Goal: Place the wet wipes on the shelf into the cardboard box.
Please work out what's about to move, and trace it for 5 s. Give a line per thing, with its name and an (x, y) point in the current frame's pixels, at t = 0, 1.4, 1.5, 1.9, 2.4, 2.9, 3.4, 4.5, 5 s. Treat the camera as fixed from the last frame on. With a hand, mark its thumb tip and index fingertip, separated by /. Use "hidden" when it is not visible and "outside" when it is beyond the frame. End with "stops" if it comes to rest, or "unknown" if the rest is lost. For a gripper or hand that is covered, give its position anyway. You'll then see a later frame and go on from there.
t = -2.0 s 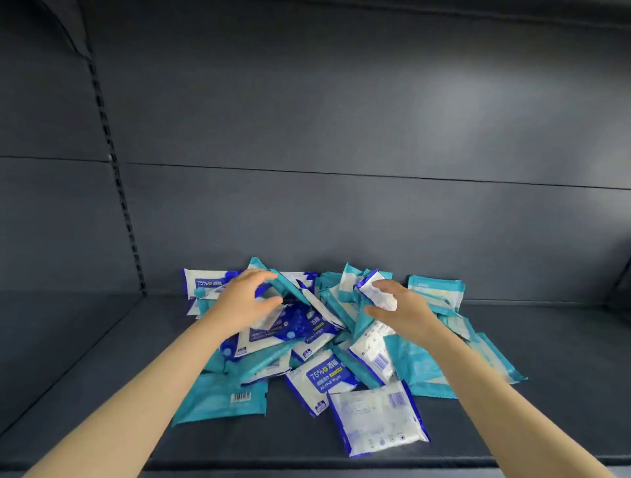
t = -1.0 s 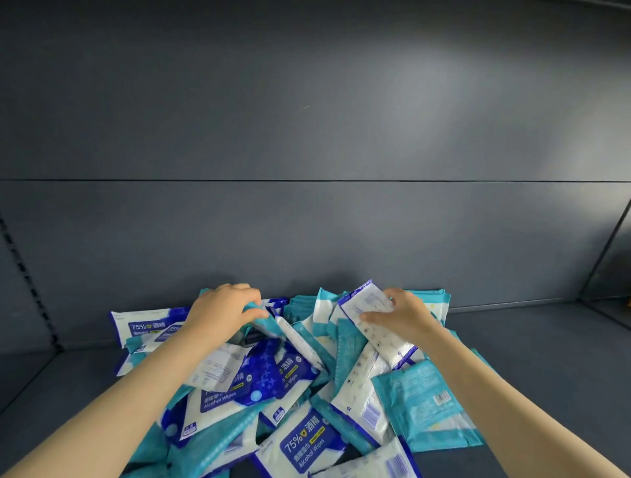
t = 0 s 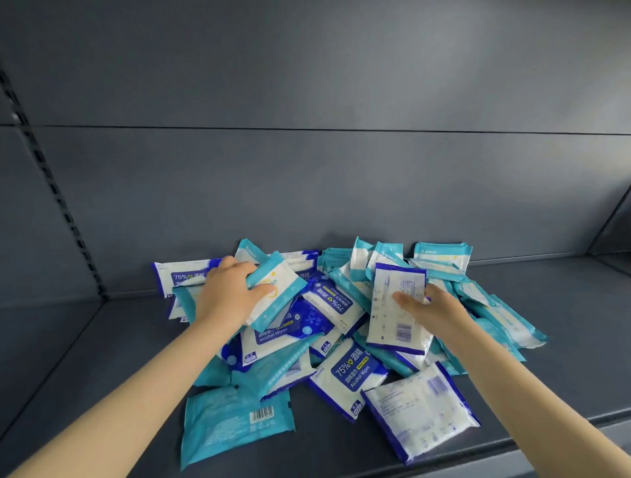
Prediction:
bunch of teal and white-blue wipe packs: (273, 291) (189, 257) (191, 259) (191, 257) (200, 241) (222, 293) (227, 297) (240, 288) (408, 293)
bunch of white-blue wipe packs: (397, 307) (373, 292) (374, 292) (370, 284) (372, 291) (372, 284) (367, 289) (375, 277) (578, 321)
left hand: (271, 280)/(255, 266) (183, 254)/(149, 249) (185, 258)/(147, 268) (184, 262)/(172, 265) (196, 244)/(180, 241) (215, 278)/(208, 290) (220, 284)/(210, 291) (240, 276)/(229, 284) (395, 273)/(371, 273)
right hand: (393, 290)/(412, 292) (371, 276)/(380, 277) (371, 275)/(379, 276) (371, 268)/(375, 274) (372, 276)/(373, 274) (363, 271)/(375, 271) (364, 279)/(377, 263) (372, 274)/(388, 263) (580, 309)/(592, 312)

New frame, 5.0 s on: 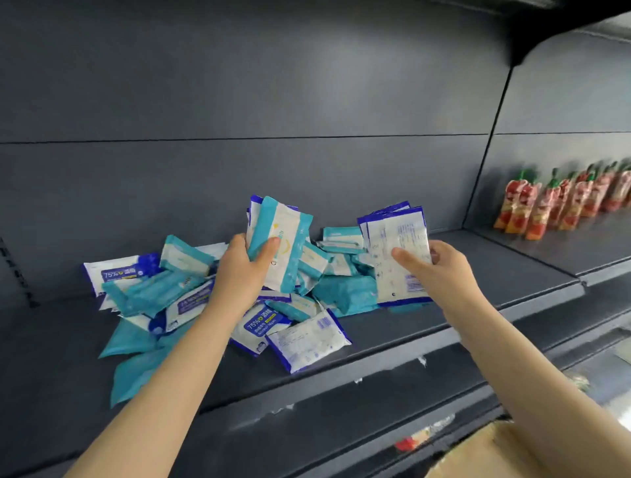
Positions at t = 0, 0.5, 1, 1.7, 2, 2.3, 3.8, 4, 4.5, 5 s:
bunch of teal and white-blue wipe packs: (278, 244) (543, 375) outside outside outside stops
bunch of white-blue wipe packs: (397, 255) outside outside outside outside outside stops
bunch of white alcohol wipe packs: (309, 340) (309, 340) (309, 340) (309, 340) (309, 340) (309, 340) (309, 340) (318, 339) (284, 320) (215, 296)
bunch of teal wipe packs: (347, 292) (347, 292) (347, 292) (347, 292) (347, 292) (347, 292) (347, 292) (347, 292) (372, 305) (311, 260)
left hand: (274, 235)/(262, 239) (537, 354)/(505, 356) outside outside outside outside (317, 345)/(297, 314) (321, 344)/(296, 319) (281, 317)/(267, 314) (214, 291)/(206, 284)
right hand: (394, 246)/(409, 249) outside outside outside outside outside (361, 312)/(360, 281) (363, 303)/(359, 283) (358, 305)/(361, 287) (302, 253)/(309, 245)

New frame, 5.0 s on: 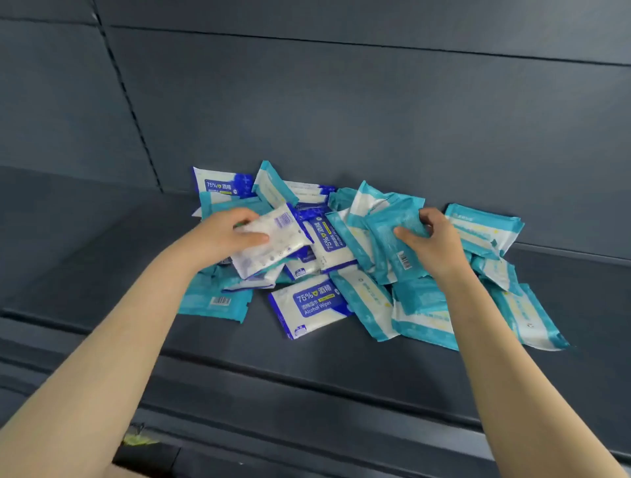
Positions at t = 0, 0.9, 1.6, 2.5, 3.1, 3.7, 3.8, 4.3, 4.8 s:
bunch of white alcohol wipe packs: (269, 241) (228, 219) (227, 197) (206, 173) (243, 211) outside outside outside outside
bunch of teal wipe packs: (399, 239) (379, 265) (358, 207) (351, 170) (400, 270) hidden hidden outside outside
left hand: (269, 236)/(266, 224) (243, 215)/(243, 217) (241, 199)/(239, 198) (220, 170)/(214, 169) (284, 196)/(289, 197) outside outside outside outside
right hand: (390, 226)/(406, 218) (385, 248)/(410, 242) (363, 208)/(372, 198) (361, 174)/(370, 162) (447, 253)/(427, 247) unknown

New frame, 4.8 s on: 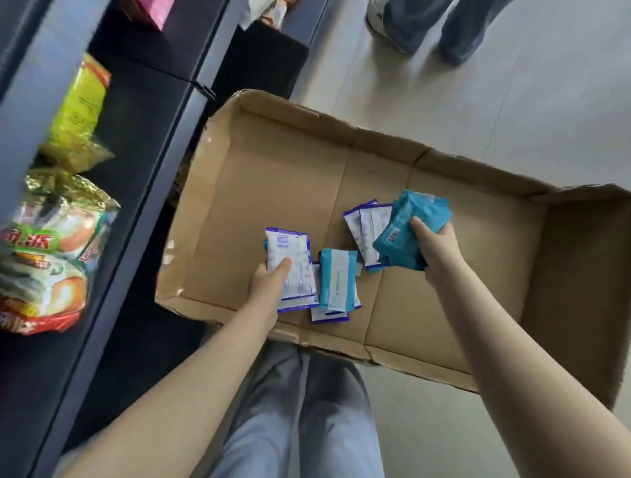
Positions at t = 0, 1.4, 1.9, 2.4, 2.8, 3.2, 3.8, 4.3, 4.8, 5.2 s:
bunch of white alcohol wipe packs: (291, 268) (338, 260) stops
bunch of teal wipe packs: (411, 231) (367, 212) stops

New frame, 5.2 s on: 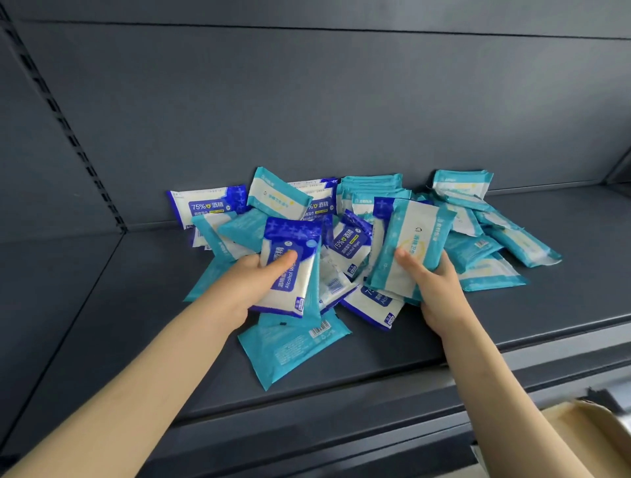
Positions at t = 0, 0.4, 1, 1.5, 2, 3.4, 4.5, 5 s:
bunch of blue and teal wipe packs: (289, 268) (307, 267) (301, 260) (299, 300) (260, 304) outside outside outside
bunch of teal white-striped wipe packs: (411, 248) (409, 249) (415, 247) (388, 286) (371, 282) outside outside outside
left hand: (299, 252)/(288, 267) (315, 256)/(297, 254) (309, 261)/(289, 251) (306, 288)/(290, 278) (264, 289)/(255, 274) outside outside outside
right hand: (400, 250)/(403, 236) (400, 249)/(405, 234) (409, 246)/(412, 234) (368, 278)/(384, 276) (350, 280)/(379, 272) outside outside outside

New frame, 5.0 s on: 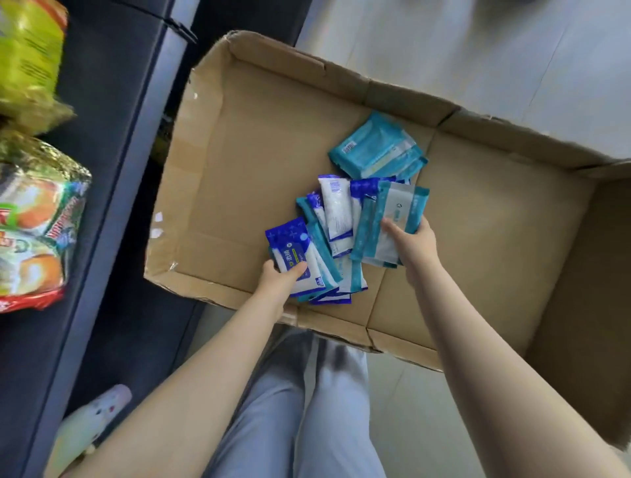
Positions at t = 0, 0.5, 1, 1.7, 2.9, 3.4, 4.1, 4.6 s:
bunch of blue and teal wipe packs: (299, 259) (289, 268) (289, 268) hidden hidden hidden hidden hidden
left hand: (308, 262)/(290, 264) (250, 260)/(248, 259) unknown
right hand: (379, 220)/(394, 212) (482, 196)/(461, 194) unknown

